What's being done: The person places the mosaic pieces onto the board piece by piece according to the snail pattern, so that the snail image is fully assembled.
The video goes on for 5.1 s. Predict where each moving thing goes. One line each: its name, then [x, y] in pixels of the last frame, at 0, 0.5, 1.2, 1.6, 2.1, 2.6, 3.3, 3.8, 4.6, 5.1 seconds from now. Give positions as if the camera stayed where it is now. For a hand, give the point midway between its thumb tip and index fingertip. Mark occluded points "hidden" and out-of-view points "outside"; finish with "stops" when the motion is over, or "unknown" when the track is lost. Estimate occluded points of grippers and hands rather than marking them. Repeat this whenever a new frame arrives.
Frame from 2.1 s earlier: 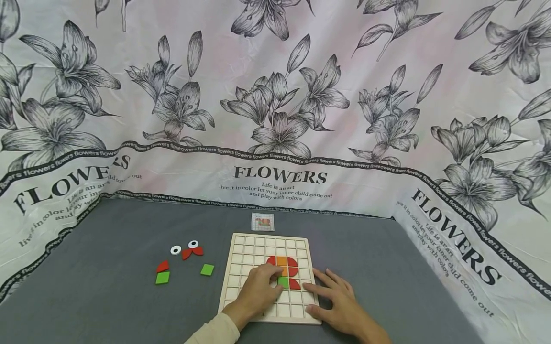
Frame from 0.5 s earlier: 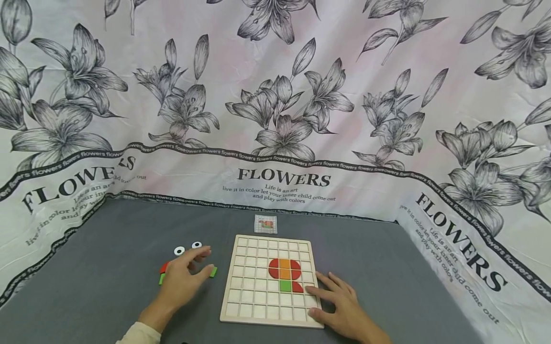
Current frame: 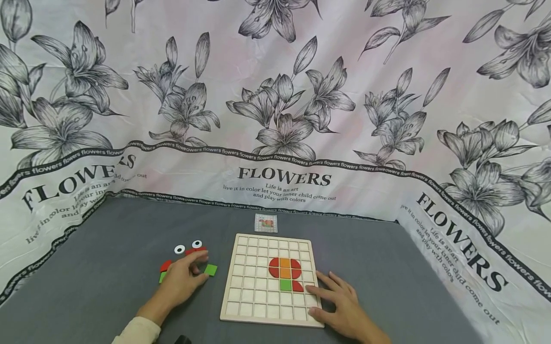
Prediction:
green square tile: [211, 270] [211, 271] [226, 267] [248, 271] [267, 276] [273, 282] stops
left hand: [214, 262] [216, 264] [231, 266] [253, 269] [271, 273] [279, 277] [279, 278] [259, 271] [181, 252] [170, 258]

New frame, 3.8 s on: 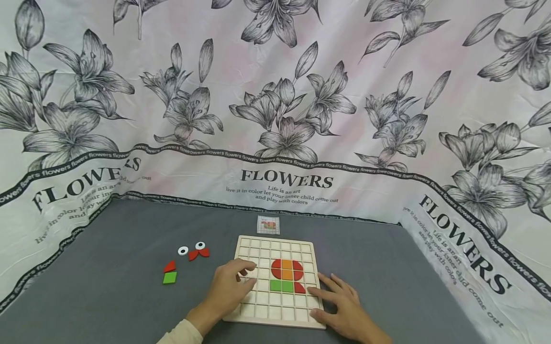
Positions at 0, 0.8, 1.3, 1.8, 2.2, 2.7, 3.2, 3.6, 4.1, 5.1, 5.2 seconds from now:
red quarter-circle tile: [170, 267] [170, 267] [170, 267] [174, 266] [175, 264] [201, 264] [238, 270] [256, 273] [263, 282] stops
left hand: [261, 272] [185, 253] [174, 258] [184, 263] [183, 262] [210, 262] [246, 268] [263, 271] [271, 278] [267, 277] [267, 277]

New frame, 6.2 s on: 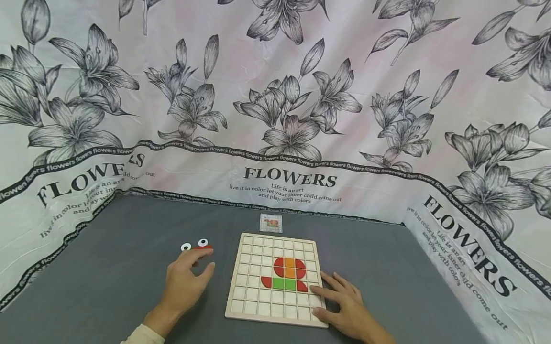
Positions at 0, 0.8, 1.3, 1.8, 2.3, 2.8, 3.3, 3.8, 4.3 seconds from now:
green square tile: [178, 280] [178, 279] [178, 279] [195, 272] [226, 263] [253, 262] [265, 265] [267, 270] [266, 270]
left hand: [219, 257] [189, 268] [184, 273] [199, 267] [230, 259] [257, 256] [269, 259] [271, 263] [267, 258]

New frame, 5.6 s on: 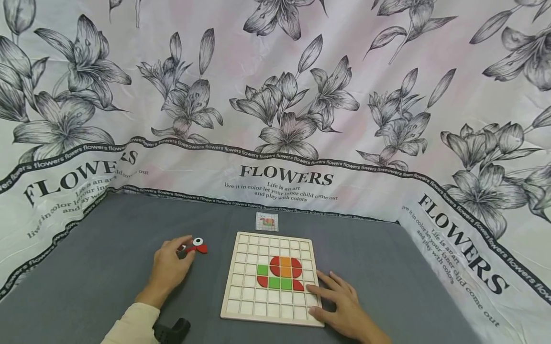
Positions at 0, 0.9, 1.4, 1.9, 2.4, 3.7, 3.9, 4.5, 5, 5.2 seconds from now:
red quarter-circle tile: [190, 249] [191, 250] [194, 253] [195, 256] [196, 251] [241, 242] [251, 242] [262, 252] [263, 258] [263, 258]
left hand: [200, 243] [197, 247] [201, 249] [202, 250] [202, 248] [246, 240] [255, 240] [268, 248] stops

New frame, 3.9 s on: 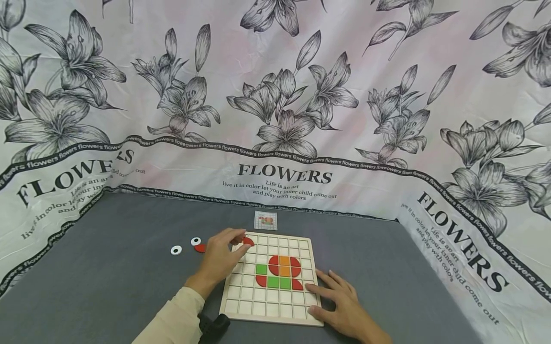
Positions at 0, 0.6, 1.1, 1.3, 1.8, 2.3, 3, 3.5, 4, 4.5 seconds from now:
red quarter-circle tile: [249, 242] [261, 251] [261, 257] stops
red quarter-circle tile: [200, 248] [200, 248] [200, 248] [200, 248] [200, 248] [200, 248] [200, 248] [201, 249] [204, 250] [214, 249]
left hand: [254, 240] [266, 247] [268, 250] [268, 251] [264, 249] [254, 244] [212, 242] [207, 243] [212, 244] [222, 243]

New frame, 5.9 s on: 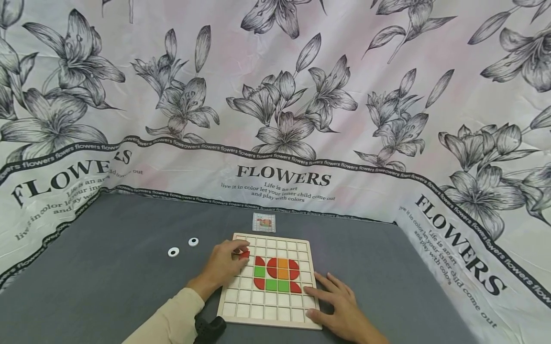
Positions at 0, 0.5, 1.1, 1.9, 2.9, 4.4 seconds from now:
white round eye piece: [194, 242] [194, 242] [194, 242] [194, 242] [194, 244] [234, 239]
left hand: [254, 250] [249, 251] [250, 254] [212, 233] [201, 237] [239, 236]

